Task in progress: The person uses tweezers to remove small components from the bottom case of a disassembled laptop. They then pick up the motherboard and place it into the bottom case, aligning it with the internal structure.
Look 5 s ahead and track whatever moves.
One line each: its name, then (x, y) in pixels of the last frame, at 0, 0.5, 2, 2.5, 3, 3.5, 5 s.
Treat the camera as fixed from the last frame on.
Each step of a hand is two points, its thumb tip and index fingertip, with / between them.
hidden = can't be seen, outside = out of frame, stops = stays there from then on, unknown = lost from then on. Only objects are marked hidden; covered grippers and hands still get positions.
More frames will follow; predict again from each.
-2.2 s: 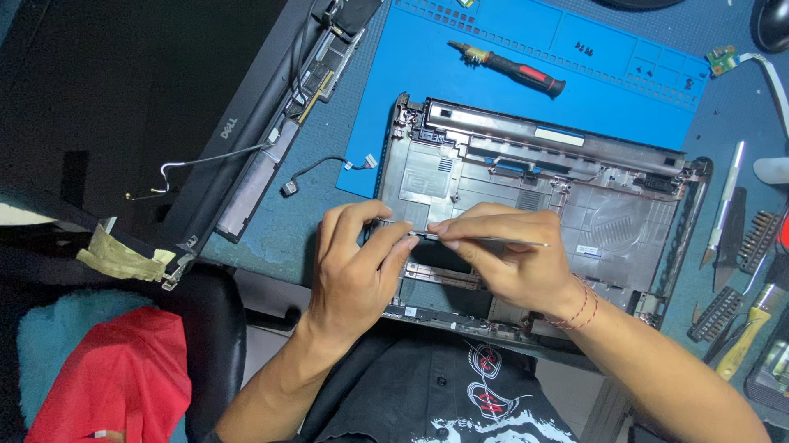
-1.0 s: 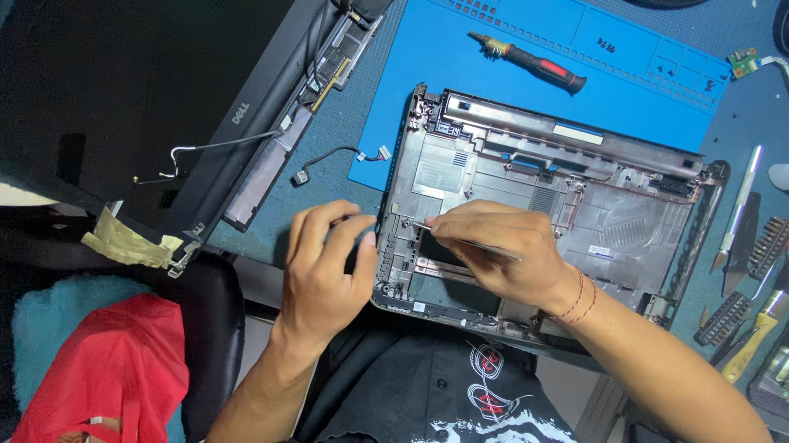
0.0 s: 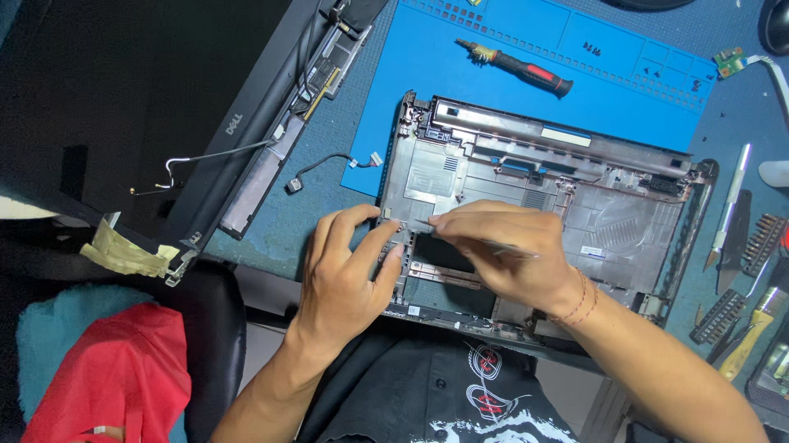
metal tweezers: (487, 241) (732, 322) hidden hidden hidden hidden hidden
laptop bottom case: (540, 217) (540, 217) (538, 237) (559, 217) (549, 198) (565, 218) (733, 336)
left hand: (396, 245)/(397, 225) (463, 288)/(463, 288) (404, 228)/(391, 185) (368, 215)/(361, 178) (357, 207)/(349, 171) (389, 211)/(376, 173) (569, 269)/(558, 260)
right hand: (445, 232)/(434, 236) (574, 300)/(567, 288) (681, 277)/(682, 277) (714, 266)/(735, 248) (714, 251)/(733, 230) (723, 271)/(742, 246) outside

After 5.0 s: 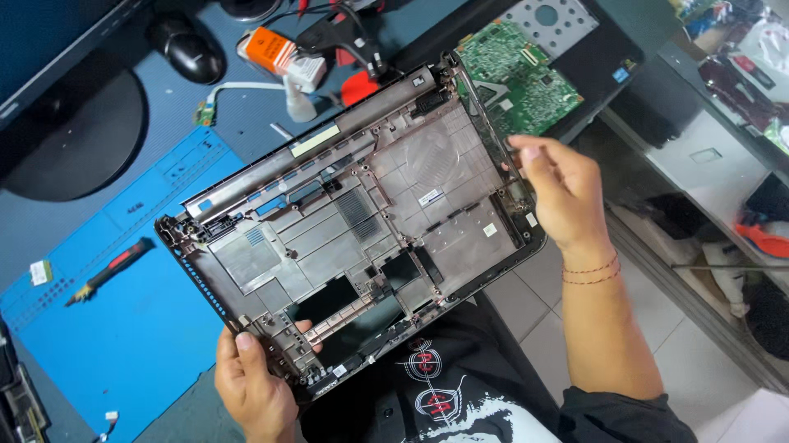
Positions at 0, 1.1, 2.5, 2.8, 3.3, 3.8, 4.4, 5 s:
laptop bottom case: (357, 234) (330, 175) (285, 131) (342, 114) (475, 82) (498, 77) stops
green motherboard with fan: (512, 84) (501, 89) (638, 30) (669, 14) (583, 44) (527, 82) (523, 81) (525, 89)
left hand: (243, 332)/(262, 317) (232, 287)/(236, 282) (196, 273)/(210, 267) (260, 224)/(272, 219) (397, 152)/(403, 150) (420, 130)/(420, 118) (457, 118)/(412, 118) (454, 161)/(418, 143)
right hand: (527, 150)/(513, 141) (523, 131)/(526, 152) (685, 79)/(699, 88) (729, 64)/(744, 74) (650, 88)/(659, 94) (582, 117)/(582, 113) (573, 114)/(573, 111) (568, 114)/(570, 121)

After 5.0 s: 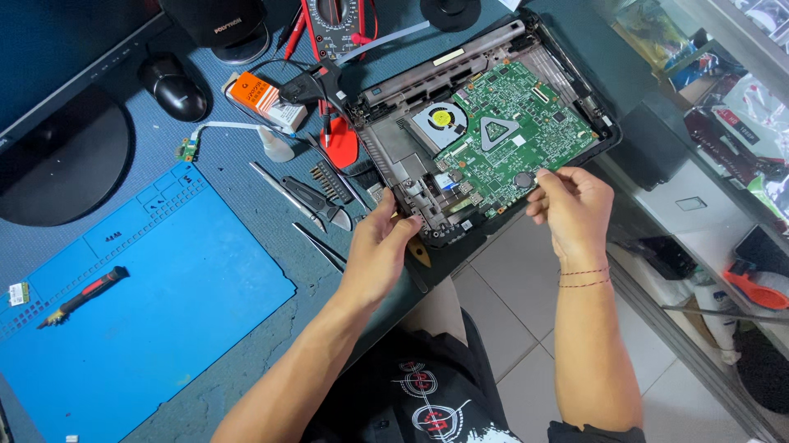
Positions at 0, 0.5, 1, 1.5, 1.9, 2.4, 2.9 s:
left hand: (417, 217)/(390, 191) (420, 227)/(402, 196) (412, 222)/(399, 198) (403, 185)/(378, 166) (402, 177)/(375, 158) (401, 178)/(371, 154) (351, 141)/(346, 110)
right hand: (538, 171)/(541, 177) (549, 174)/(549, 179) (545, 176)/(545, 182) (548, 177)/(554, 179) (547, 174)/(554, 177) (542, 175)/(547, 178) (543, 180)/(578, 179)

